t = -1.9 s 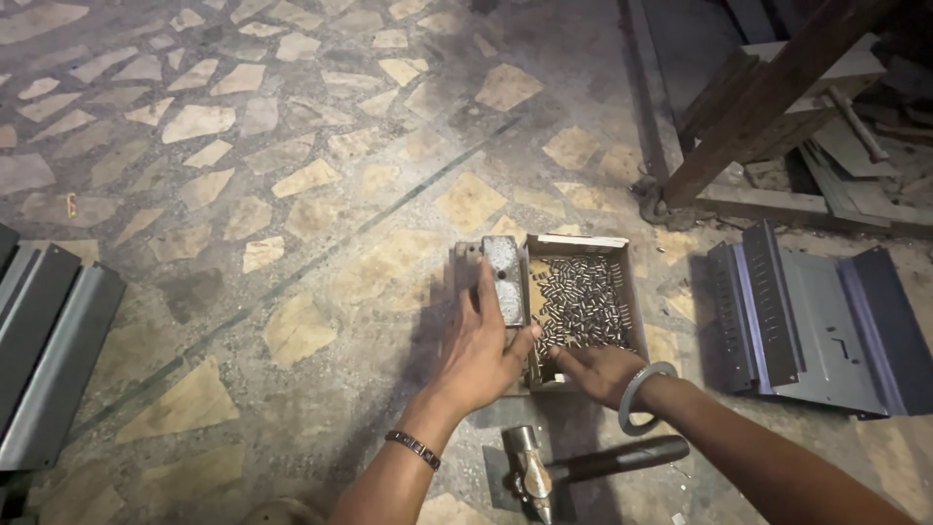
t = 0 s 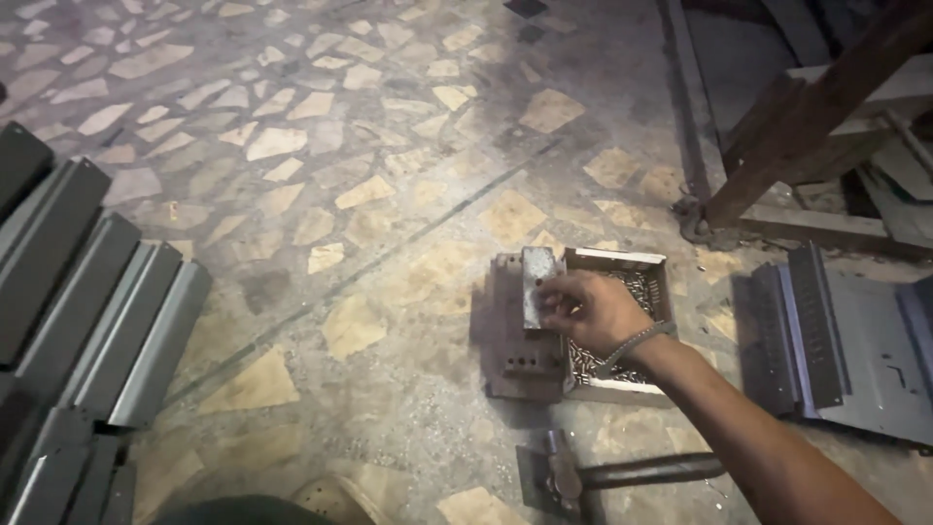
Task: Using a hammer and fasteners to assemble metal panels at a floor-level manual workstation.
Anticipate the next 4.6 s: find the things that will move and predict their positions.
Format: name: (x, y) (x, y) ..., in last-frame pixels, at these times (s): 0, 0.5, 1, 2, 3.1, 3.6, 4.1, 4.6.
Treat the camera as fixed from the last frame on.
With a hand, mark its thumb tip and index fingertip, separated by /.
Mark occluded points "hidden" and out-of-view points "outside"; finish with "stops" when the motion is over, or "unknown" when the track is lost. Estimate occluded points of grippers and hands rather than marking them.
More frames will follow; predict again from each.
gray metal panel with square cutout: hidden hidden hidden (533, 221) (566, 306) (567, 307) (566, 304) (573, 306)
right hand: (550, 322)/(542, 295) (556, 325)/(548, 298) (582, 207)/(545, 224) (604, 247)/(595, 244) (592, 304)/(623, 290) (591, 305)/(625, 294) (584, 335)/(597, 310) (634, 505)/(596, 447)

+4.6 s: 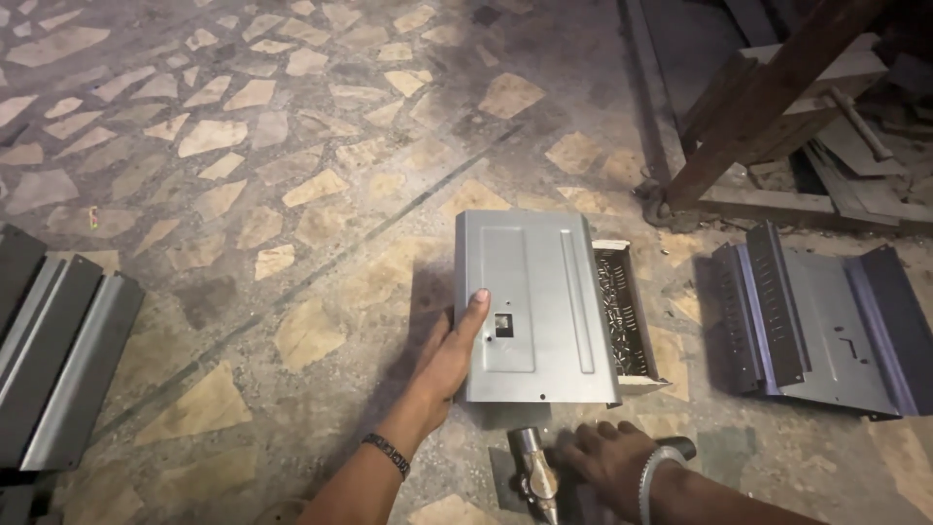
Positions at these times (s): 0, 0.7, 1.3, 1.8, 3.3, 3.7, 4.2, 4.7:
hammer with dark handle: (580, 464) (576, 267) (765, 272) (695, 187) (627, 292) (624, 311) (649, 333) (649, 333)
cardboard box of rivets: (621, 316) (621, 316) (621, 316) (621, 316) (621, 316) (621, 316) (583, 317) (586, 318)
gray metal panel with square cutout: (534, 306) (539, 306) (533, 309) (526, 304) (524, 305) (514, 299) (354, 225) (365, 218)
left hand: (482, 296)/(469, 307) (479, 289)/(469, 298) (477, 290)/(473, 300) (471, 290)/(460, 301) (481, 295)/(451, 314) (476, 295)/(456, 311) (333, 264)/(426, 253) (327, 253)/(420, 255)
right hand: (601, 501)/(561, 444) (595, 369)/(597, 348) (711, 291)/(693, 287) (673, 292)/(665, 304) (641, 311)/(664, 317) (637, 339)/(642, 311) (570, 369)/(573, 364) (581, 405)/(576, 379)

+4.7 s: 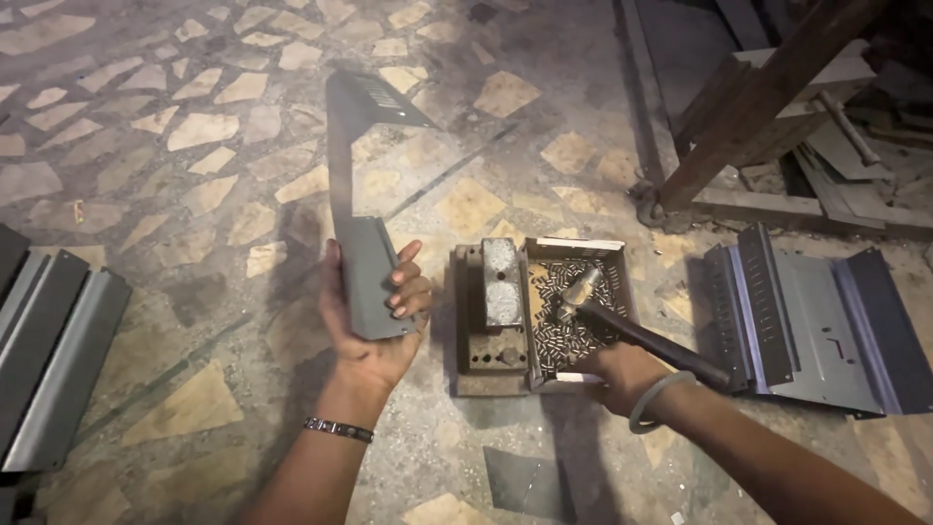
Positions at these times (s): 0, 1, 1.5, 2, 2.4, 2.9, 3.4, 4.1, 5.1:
cardboard box of rivets: (580, 314) (621, 299) stops
gray metal panel with square cutout: (362, 211) (412, 209) (425, 216) (469, 229) (459, 220) (441, 215) (441, 213) (526, 266) (529, 277)
left hand: (323, 246)/(416, 249) (355, 246)/(429, 268) (371, 247)/(409, 262) (399, 252)/(432, 258) (396, 248)/(433, 263) (378, 246)/(449, 274) (379, 245)/(432, 270) (473, 271)/(470, 274) (479, 281)/(454, 274)
right hand: (574, 401)/(569, 375) (646, 373)/(627, 360) (611, 381)/(594, 335) (612, 347)/(612, 345) (599, 298)/(605, 292) (527, 294)/(522, 286) (501, 313)/(503, 301) (607, 238)/(586, 265) (565, 271)/(593, 288)

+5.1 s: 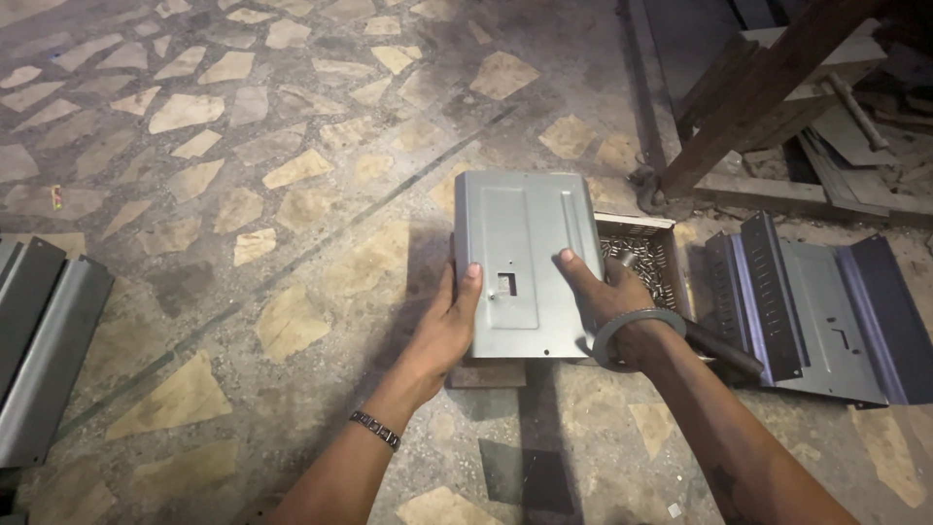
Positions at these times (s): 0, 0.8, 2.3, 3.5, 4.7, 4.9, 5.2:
hammer with dark handle: (685, 330) (685, 330) (685, 330) (698, 123) (569, 282) (559, 297) (611, 261)
right hand: (565, 258)/(592, 276) (565, 256)/(587, 273) (562, 253)/(582, 271) (676, 153)/(671, 189) (571, 327)/(567, 253) (565, 336)/(555, 266) (605, 314)/(612, 237)

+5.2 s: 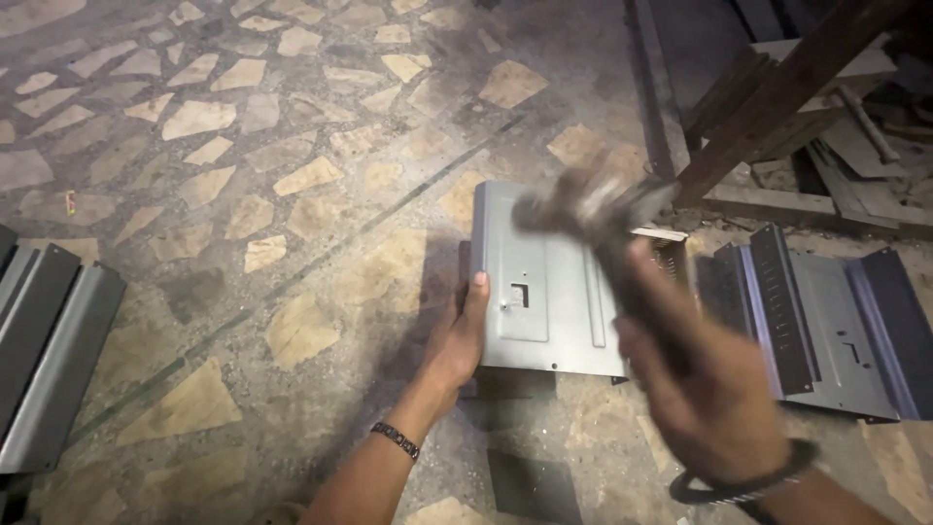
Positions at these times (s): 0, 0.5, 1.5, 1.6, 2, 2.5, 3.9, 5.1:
hammer with dark handle: (630, 280) (667, 259) (664, 250) (580, 320) (631, 269) (618, 281) (651, 329) (608, 331)
gray metal panel with square cutout: (547, 280) (544, 280) (542, 283) (544, 279) (545, 280) (540, 280) (539, 281) (870, 314)
left hand: (480, 275)/(475, 276) (479, 274)/(472, 274) (476, 277)/(476, 276) (476, 277)/(474, 276) (478, 275)/(470, 282) (474, 274)/(474, 275) (512, 307)/(454, 285) (536, 346)/(510, 273)
right hand: (623, 334)/(632, 258) (645, 327)/(663, 235) (651, 327)/(672, 226) (602, 348)/(598, 275) (615, 338)/(623, 255) (614, 342)/(621, 262) (668, 336)/(644, 317) (923, 414)/(895, 415)

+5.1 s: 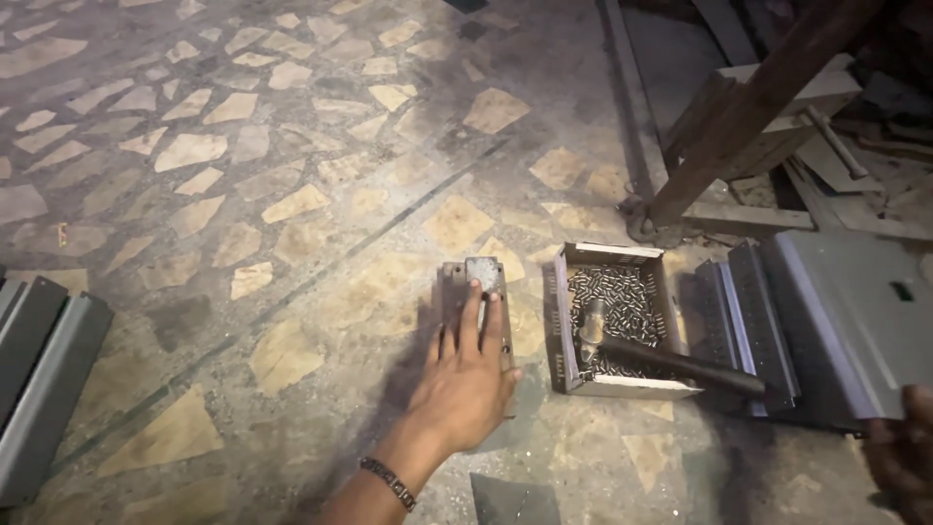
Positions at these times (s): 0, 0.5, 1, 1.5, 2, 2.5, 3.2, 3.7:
gray metal panel with square cutout: (860, 321) (828, 343) (832, 337) stops
left hand: (518, 369)/(490, 296) (508, 386)/(483, 307) (449, 466)/(441, 385) (436, 497)/(437, 429) (450, 506)/(446, 444) (450, 511)/(447, 449) (453, 518)/(451, 452) (457, 520)/(455, 454)
right hand: (922, 421)/(895, 423) (853, 409)/(842, 409) (788, 343)/(799, 362) (605, 348)/(597, 335) (599, 347)/(615, 338) (579, 412)/(583, 377) (619, 389)/(612, 382) (584, 347)/(579, 337)

